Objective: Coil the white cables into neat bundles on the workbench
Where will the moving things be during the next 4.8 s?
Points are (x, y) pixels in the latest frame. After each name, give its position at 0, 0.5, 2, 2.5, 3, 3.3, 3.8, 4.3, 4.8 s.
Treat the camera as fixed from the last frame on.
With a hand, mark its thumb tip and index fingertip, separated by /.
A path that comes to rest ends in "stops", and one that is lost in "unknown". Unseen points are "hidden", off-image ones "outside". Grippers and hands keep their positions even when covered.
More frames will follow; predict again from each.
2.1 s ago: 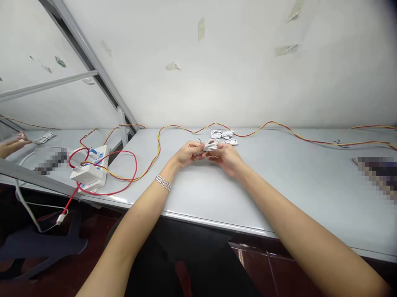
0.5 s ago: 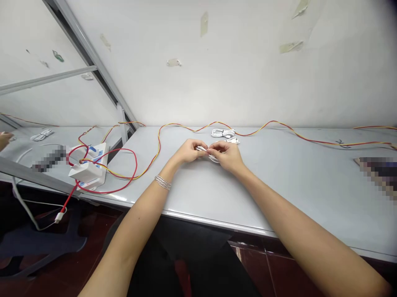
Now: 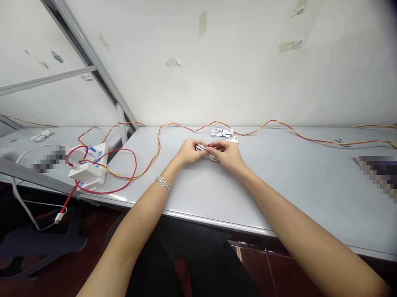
right hand: (207, 148)/(207, 148) (211, 145)/(211, 146) (213, 145)/(212, 146) (211, 147)/(209, 147) (211, 150)/(206, 146) (211, 151)/(206, 149) (212, 149)/(210, 151) (213, 147)/(212, 149) (214, 145)/(215, 148)

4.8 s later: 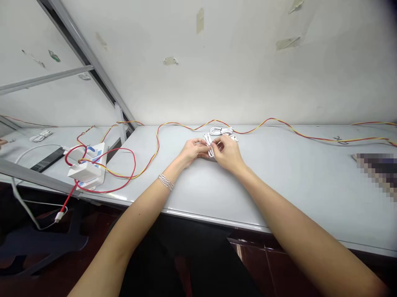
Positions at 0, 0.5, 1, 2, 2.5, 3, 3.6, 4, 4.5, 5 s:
left hand: (214, 148)/(206, 143) (214, 151)/(211, 142) (211, 144)/(211, 144) (209, 147)/(210, 144) (211, 138)/(208, 144) (215, 151)/(210, 145) (210, 149)/(208, 147) (212, 149)/(209, 146) (215, 149)/(212, 142) (212, 148)/(211, 145)

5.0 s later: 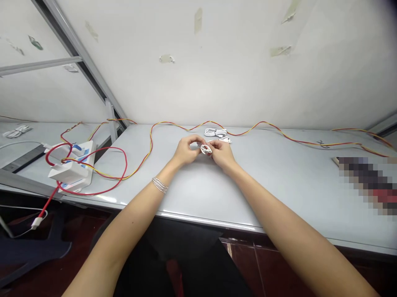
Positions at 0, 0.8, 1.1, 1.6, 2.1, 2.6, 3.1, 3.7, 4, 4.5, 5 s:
white coiled cable: (206, 149) (197, 143) (198, 142) (200, 143) (199, 143) (199, 143) (195, 141) (198, 142) (195, 141) (187, 141) (182, 139)
smartphone with black and red screen: (385, 196) (385, 196) (385, 196) (385, 196) (393, 198) (388, 198) stops
left hand: (207, 149)/(206, 146) (204, 146)/(201, 142) (203, 147)/(202, 142) (204, 149)/(203, 144) (204, 149)/(203, 144) (205, 148)/(202, 143) (203, 144)/(200, 139) (202, 141)/(202, 142) (200, 143)/(194, 135) (187, 143)/(184, 140) (179, 141)/(179, 135)
right hand: (205, 145)/(205, 149) (222, 140)/(222, 140) (335, 166)/(339, 161) outside (369, 198)/outside (250, 154)/(258, 140) (197, 142)/(199, 140) (202, 144)/(201, 145) (209, 139)/(211, 134) (219, 143)/(219, 137) (227, 139)/(223, 134)

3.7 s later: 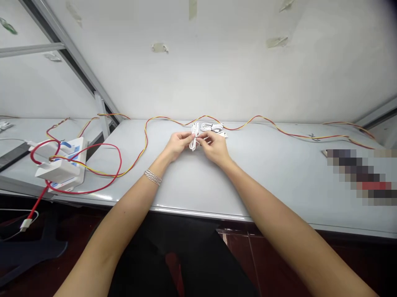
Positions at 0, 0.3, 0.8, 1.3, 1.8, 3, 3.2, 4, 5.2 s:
white coiled cable: (194, 137) (191, 135) (183, 136) (177, 134) (182, 136) (175, 134) stops
white coiled cable: (212, 127) (212, 127) (212, 127) (212, 127) (203, 130) (182, 129) stops
white coiled cable: (220, 134) (220, 134) (220, 134) (220, 134) (220, 134) (202, 130) (197, 131) (206, 138) (206, 138)
left hand: (198, 136)/(199, 137) (196, 138)/(190, 130) (183, 138)/(180, 135) (175, 137)/(174, 130) (174, 138)/(178, 134) (196, 140)/(195, 140) (203, 140)/(202, 139) (205, 142)/(198, 139) (203, 137)/(200, 142)
right hand: (198, 139)/(197, 140) (205, 134)/(207, 129) (215, 138)/(215, 132) (223, 133)/(219, 129) (211, 135)/(206, 129) (208, 137)/(209, 136) (202, 139)/(202, 140) (196, 148)/(205, 147) (199, 151)/(212, 143)

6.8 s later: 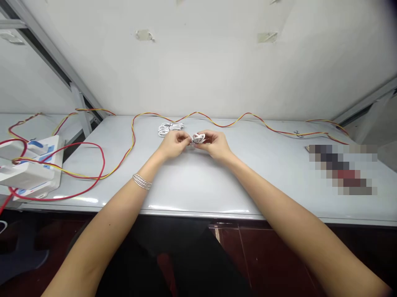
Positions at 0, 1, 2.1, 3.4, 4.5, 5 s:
black twist tie: (192, 141) (191, 139) (194, 140) (194, 136) (193, 131) (193, 128)
left hand: (194, 139)/(191, 144) (193, 135)/(190, 139) (193, 139)/(192, 143) (197, 133)/(192, 135) (193, 127)/(187, 130) (190, 124)/(185, 128)
right hand: (193, 145)/(194, 139) (196, 130)/(198, 143) (191, 148)/(194, 131) (196, 148)/(194, 140) (190, 148)/(190, 140) (192, 144)/(193, 142)

